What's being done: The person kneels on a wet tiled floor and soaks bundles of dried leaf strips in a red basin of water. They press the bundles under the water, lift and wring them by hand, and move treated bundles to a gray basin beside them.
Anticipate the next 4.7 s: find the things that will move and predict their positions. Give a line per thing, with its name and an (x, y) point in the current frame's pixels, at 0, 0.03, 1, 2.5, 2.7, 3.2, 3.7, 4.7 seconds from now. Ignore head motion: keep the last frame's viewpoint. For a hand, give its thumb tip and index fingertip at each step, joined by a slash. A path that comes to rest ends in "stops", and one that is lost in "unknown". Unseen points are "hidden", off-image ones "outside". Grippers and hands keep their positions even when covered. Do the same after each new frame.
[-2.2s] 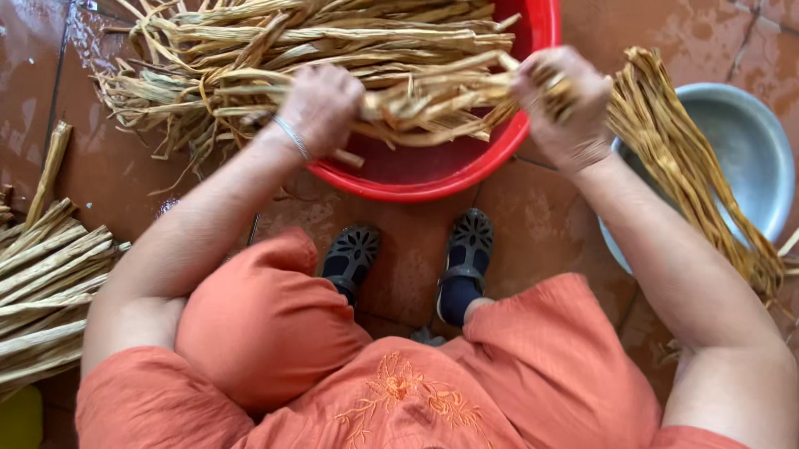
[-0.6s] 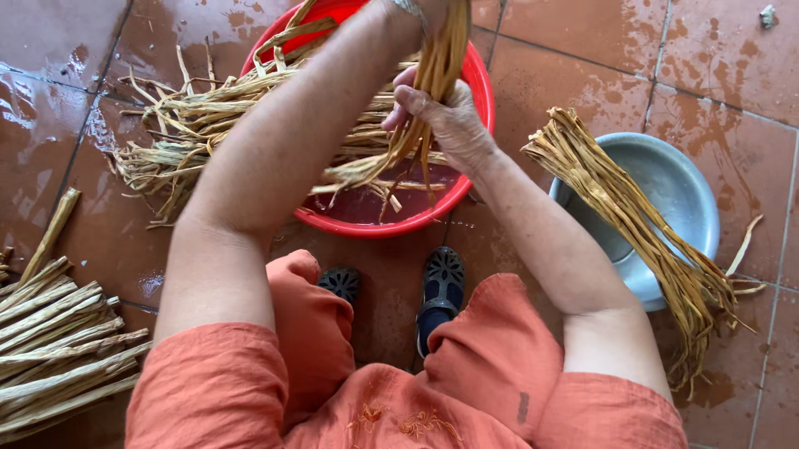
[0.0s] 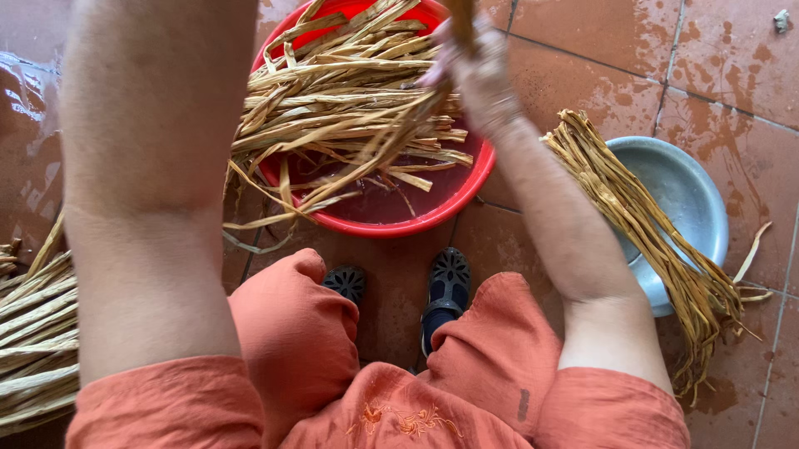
bundle of wet tan leaf strips: (456, 56) (474, 55) (538, 34) (640, 216) (644, 227) stops
thin bunch of tan leaf strips: hidden hidden hidden hidden hidden (402, 206) (425, 184) (461, 165)
left hand: (232, 48)/(226, 51) (222, 52)/(216, 56) outside (395, 119)/(395, 115) (387, 157)/(391, 157) (403, 180)/(400, 178) (436, 162)/(440, 159) (457, 164)/(455, 184)
right hand: (443, 40)/(441, 49) (469, 14)/(468, 27) (631, 105)/(643, 95) (681, 223)/(667, 211) (562, 173)/(561, 170) (444, 178)/(445, 176) (461, 156)/(468, 144) (493, 138)/(479, 138)

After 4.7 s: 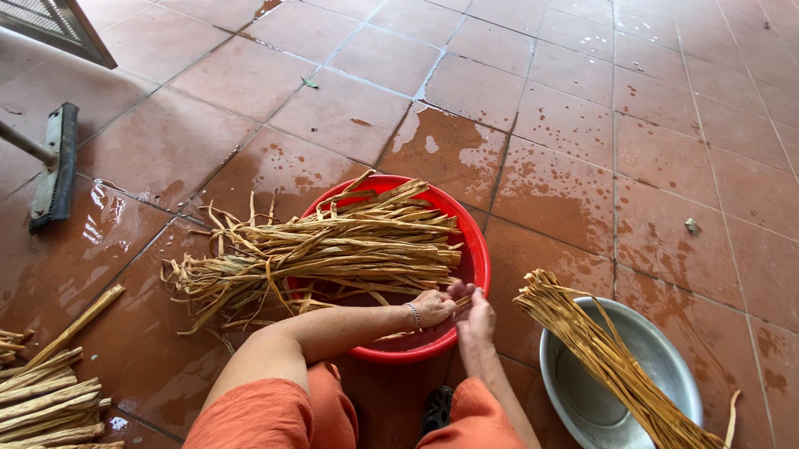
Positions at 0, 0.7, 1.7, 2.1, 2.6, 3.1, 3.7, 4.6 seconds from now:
thin bunch of tan leaf strips: (456, 306) (480, 326) (435, 349) (428, 353) (431, 344) (484, 343) (485, 342) (439, 375)
left hand: (452, 305)/(450, 322) (441, 330)/(440, 334) (371, 316)/(369, 314) (419, 319)/(416, 316) (475, 315)/(472, 318) (471, 344)/(461, 346) (408, 341)/(405, 338) (436, 328)/(427, 318)
right hand: (482, 286)/(471, 285) (562, 295)/(553, 297) (558, 307)/(544, 308) (507, 311)/(497, 307) (487, 307)/(474, 299) (555, 322)/(548, 323) (630, 343)/(623, 338) (511, 314)/(501, 316)

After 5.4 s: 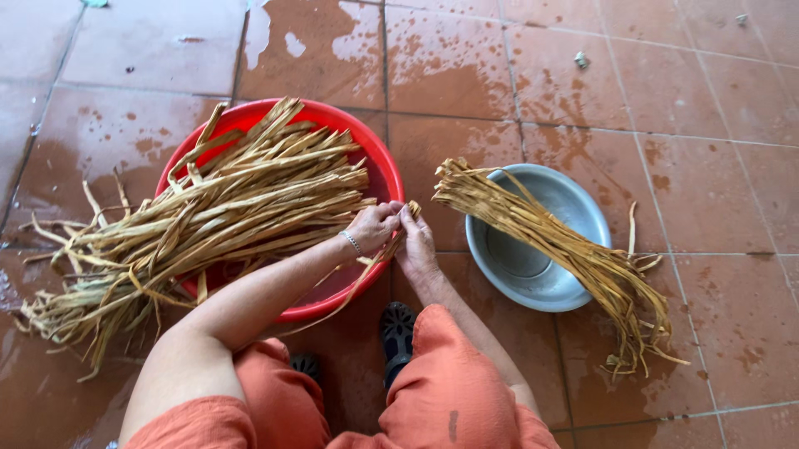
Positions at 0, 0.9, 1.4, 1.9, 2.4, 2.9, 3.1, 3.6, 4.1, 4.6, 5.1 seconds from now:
thin bunch of tan leaf strips: (375, 262) (406, 222) (416, 220) (430, 234) (391, 241) (374, 279) (369, 290) (366, 278) (368, 269) (399, 241) (414, 239)
left hand: (400, 214)/(404, 212) (395, 228)/(394, 236) (379, 246)/(376, 249) (335, 274)/(331, 276) (296, 273)/(295, 270) (326, 245)/(324, 242) (342, 228)/(341, 228) (361, 248)/(367, 248) (382, 234)/(386, 244) (377, 251)/(383, 256) (340, 272)/(341, 273)
right hand: (409, 208)/(396, 206) (463, 163)/(452, 167) (503, 168)/(497, 169) (554, 183)/(547, 177) (476, 184)/(463, 185) (421, 214)/(413, 218) (396, 226)/(382, 236) (389, 220)/(385, 217) (401, 213)/(392, 215) (463, 190)/(457, 191) (526, 196)/(524, 192)

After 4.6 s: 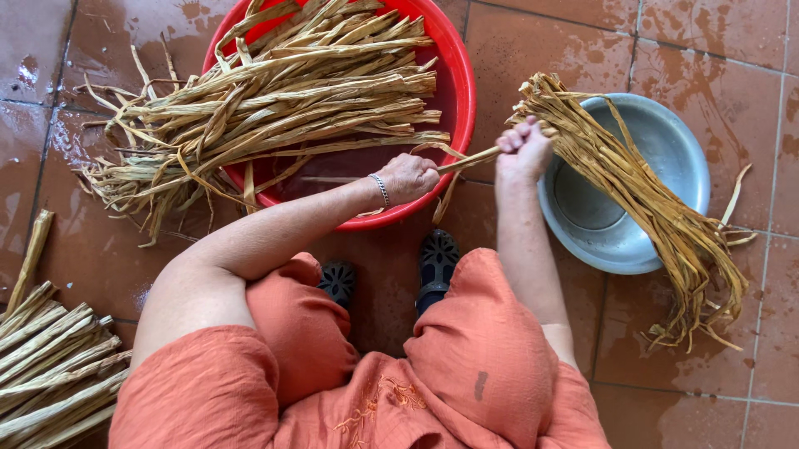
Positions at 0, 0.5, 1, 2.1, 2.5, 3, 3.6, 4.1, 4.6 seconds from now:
thin bunch of tan leaf strips: (456, 165) (473, 165) (476, 165) (425, 194) (422, 191) (447, 169) (459, 167) (484, 168) (465, 157)
left hand: (430, 172)/(435, 178) (387, 188)/(388, 190) (328, 200)/(330, 195) (408, 173)/(412, 175) (442, 152)/(449, 153) (454, 160)/(443, 171) (434, 179)/(428, 183) (380, 196)/(373, 194) (326, 160)/(325, 156)
right hand: (543, 117)/(536, 116) (619, 136)/(618, 130) (600, 121)/(585, 120) (470, 138)/(464, 136) (452, 143)/(438, 136) (491, 124)/(483, 127) (558, 112)/(557, 113) (638, 130)/(638, 125) (568, 104)/(554, 104)

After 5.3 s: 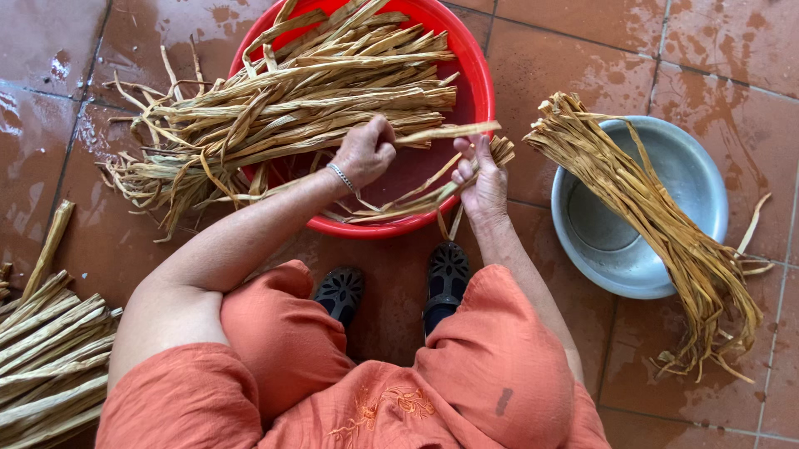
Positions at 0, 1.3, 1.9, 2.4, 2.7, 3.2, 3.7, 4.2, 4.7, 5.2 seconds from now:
thin bunch of tan leaf strips: (431, 200) (452, 189) (477, 177) (488, 182) (509, 188) (508, 170) (431, 200) (432, 204) (429, 205) (432, 198)
left hand: (387, 142)/(388, 136) (452, 178)/(444, 191) (459, 183)/(453, 189) (436, 202)/(431, 206) (395, 209)/(392, 210) (346, 192)/(350, 184) (366, 137)/(369, 129) (364, 138)/(365, 124) (372, 143)/(369, 132) (394, 146)/(396, 146)
right hand: (486, 141)/(474, 137) (494, 151)/(482, 151) (552, 129)/(539, 131) (614, 144)/(611, 142) (668, 173)/(657, 165) (624, 133)/(609, 125) (471, 147)/(466, 145) (473, 151)/(459, 152) (469, 153)/(455, 153) (473, 146)/(464, 139)

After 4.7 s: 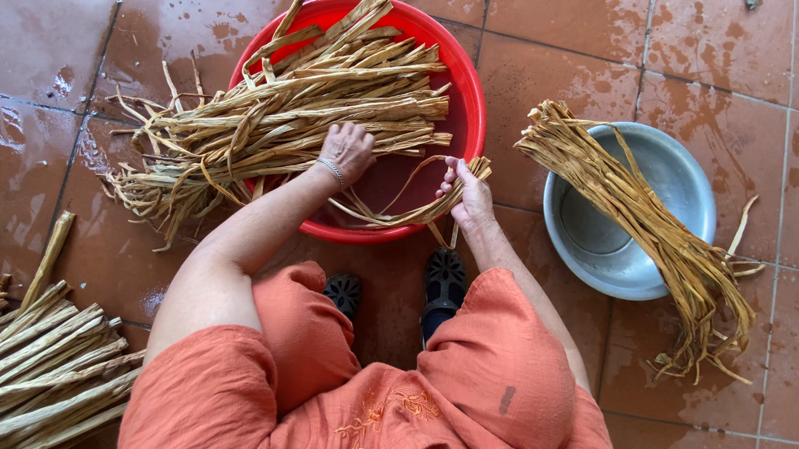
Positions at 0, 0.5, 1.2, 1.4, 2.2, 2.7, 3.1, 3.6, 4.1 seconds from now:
thin bunch of tan leaf strips: (424, 212) (427, 205) (433, 209) (436, 210) (430, 207) (475, 199) (491, 190) (525, 189) (439, 201)
left hand: (368, 152)/(365, 142) (389, 154)/(392, 154) (396, 192)/(405, 186) (412, 175)/(416, 173) (448, 169)/(449, 176) (432, 204)/(436, 203) (408, 211)/(405, 208) (350, 215)/(349, 210) (375, 154)/(374, 149)
right hand: (463, 160)/(449, 161) (467, 154)/(457, 147) (479, 161)/(467, 158) (482, 164)/(469, 161) (460, 161)/(450, 156) (561, 160)/(554, 157) (613, 158)/(606, 155) (679, 157)/(668, 155) (497, 152)/(486, 149)

